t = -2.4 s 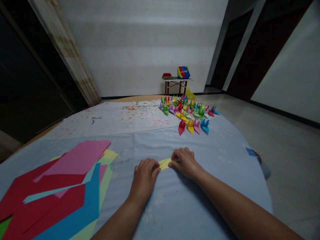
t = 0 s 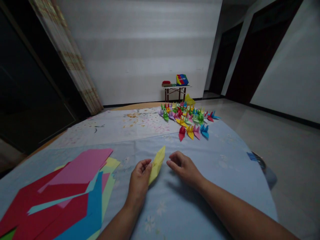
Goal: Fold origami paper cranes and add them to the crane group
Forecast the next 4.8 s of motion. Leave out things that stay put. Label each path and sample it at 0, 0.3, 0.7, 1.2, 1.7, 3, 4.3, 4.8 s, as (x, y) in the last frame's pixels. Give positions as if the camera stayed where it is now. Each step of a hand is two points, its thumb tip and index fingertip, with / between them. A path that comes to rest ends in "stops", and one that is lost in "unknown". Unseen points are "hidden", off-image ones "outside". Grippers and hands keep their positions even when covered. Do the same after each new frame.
pale yellow folded origami paper: (157, 166) (161, 167) (156, 168) (159, 163) (163, 156) (162, 156) (164, 158) (165, 156)
left hand: (154, 163)/(152, 161) (161, 168)/(159, 162) (157, 171)/(155, 166) (163, 163)/(161, 162) (164, 159)/(163, 156) (165, 162)/(166, 158) (164, 161)/(164, 155) (165, 161)/(161, 157)
right hand: (168, 163)/(169, 161) (164, 165)/(166, 167) (158, 166)/(158, 166) (162, 161)/(160, 160) (167, 157)/(164, 155) (166, 161)/(165, 161) (166, 157)/(165, 156) (166, 158)/(165, 156)

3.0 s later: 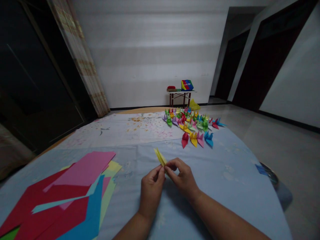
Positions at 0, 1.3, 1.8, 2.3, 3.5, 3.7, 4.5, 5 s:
pale yellow folded origami paper: (163, 163) (166, 166) (166, 163) (166, 164) (166, 171) (168, 176) (171, 177) (172, 177)
left hand: (166, 169)/(167, 165) (165, 168)/(165, 163) (166, 168)/(163, 164) (165, 169)/(162, 164) (166, 168)/(165, 166) (167, 171)/(162, 167) (165, 190)/(172, 179) (165, 192)/(172, 177)
right hand: (167, 168)/(166, 169) (167, 165)/(167, 163) (167, 166)/(166, 164) (167, 166)/(167, 164) (168, 166)/(168, 165) (169, 171)/(170, 163) (173, 170)/(174, 164) (167, 170)/(173, 163)

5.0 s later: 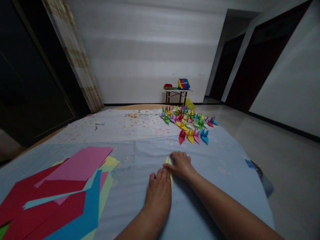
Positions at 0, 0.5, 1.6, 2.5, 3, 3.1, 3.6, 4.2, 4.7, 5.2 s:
left hand: (164, 185)/(170, 172) (165, 184)/(169, 172) (165, 183)/(170, 173) (165, 215)/(175, 189) (169, 206)/(172, 188) (174, 201)/(174, 181) (169, 191)/(170, 186) (166, 173)/(164, 173) (167, 165)/(160, 159) (168, 164)/(168, 164)
right hand: (165, 164)/(171, 158) (166, 163)/(170, 157) (171, 155)/(175, 149) (167, 166)/(173, 158) (168, 167)/(173, 158) (168, 166)/(173, 158) (168, 168)/(172, 159) (169, 169)/(174, 173) (168, 163)/(171, 165) (170, 165)/(169, 156)

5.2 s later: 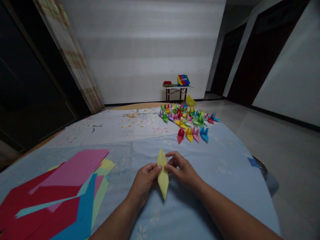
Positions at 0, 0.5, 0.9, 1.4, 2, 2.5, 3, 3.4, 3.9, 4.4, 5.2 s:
left hand: (163, 167)/(165, 166) (159, 164)/(159, 165) (159, 164)/(161, 164) (161, 165)/(160, 164) (163, 166)/(163, 163) (162, 165)/(164, 165) (170, 172)/(166, 165) (167, 168)/(161, 161) (163, 169)/(164, 165) (164, 168)/(164, 165) (163, 166)/(158, 157)
right hand: (166, 168)/(165, 158) (167, 179)/(160, 172) (166, 181)/(158, 171) (165, 181)/(159, 172) (163, 171)/(162, 170) (165, 166)/(167, 168) (166, 165)/(169, 169) (166, 165)/(167, 167) (166, 165)/(166, 166) (167, 165)/(167, 166) (165, 165)/(166, 160)

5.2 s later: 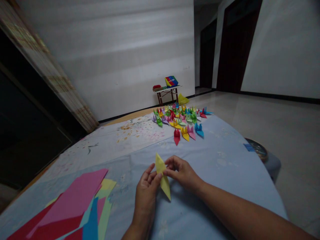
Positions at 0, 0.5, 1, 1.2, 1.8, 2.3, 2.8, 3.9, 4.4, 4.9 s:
pale yellow folded origami paper: (163, 176) (163, 176) (163, 178) (163, 179) (165, 180) (166, 180) (167, 183) (167, 184) (166, 182) (168, 185)
left hand: (162, 174)/(156, 165) (164, 174)/(162, 171) (163, 173)/(162, 171) (163, 173)/(163, 171) (164, 173)/(164, 174) (164, 174)/(166, 175) (166, 175)/(169, 173) (171, 178)/(170, 174) (168, 175)/(169, 173) (170, 177)/(171, 177)
right hand: (164, 172)/(165, 166) (164, 174)/(164, 169) (164, 174)/(162, 167) (164, 172)/(166, 172) (166, 172)/(168, 173) (165, 171)/(165, 163) (164, 171)/(166, 171) stops

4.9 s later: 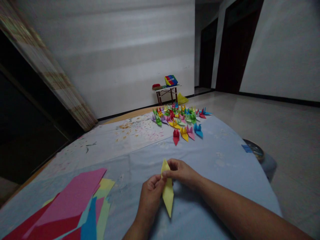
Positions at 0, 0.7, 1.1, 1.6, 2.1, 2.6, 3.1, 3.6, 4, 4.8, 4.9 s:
pale yellow folded origami paper: (167, 185) (169, 189) (167, 185) (168, 183) (167, 179) (163, 176) (160, 177) (160, 177) (160, 174) (163, 171) (163, 170)
left hand: (169, 178)/(170, 177) (171, 179)/(172, 180) (173, 181)/(170, 176) (169, 178)/(172, 175) (163, 174)/(162, 168) (161, 172)/(164, 169) (158, 173)/(160, 171) (162, 174)/(162, 171) (163, 176)/(164, 174) (167, 177)/(168, 174) (167, 177)/(167, 174)
right hand: (162, 175)/(164, 172) (171, 154)/(166, 169) (164, 171)/(167, 176) (165, 167)/(167, 173) (167, 162)/(168, 171) (167, 164)/(159, 172) (167, 180)/(157, 177) (166, 181)/(161, 179) (165, 178)/(164, 179) (165, 173)/(169, 176) (165, 174)/(168, 172)

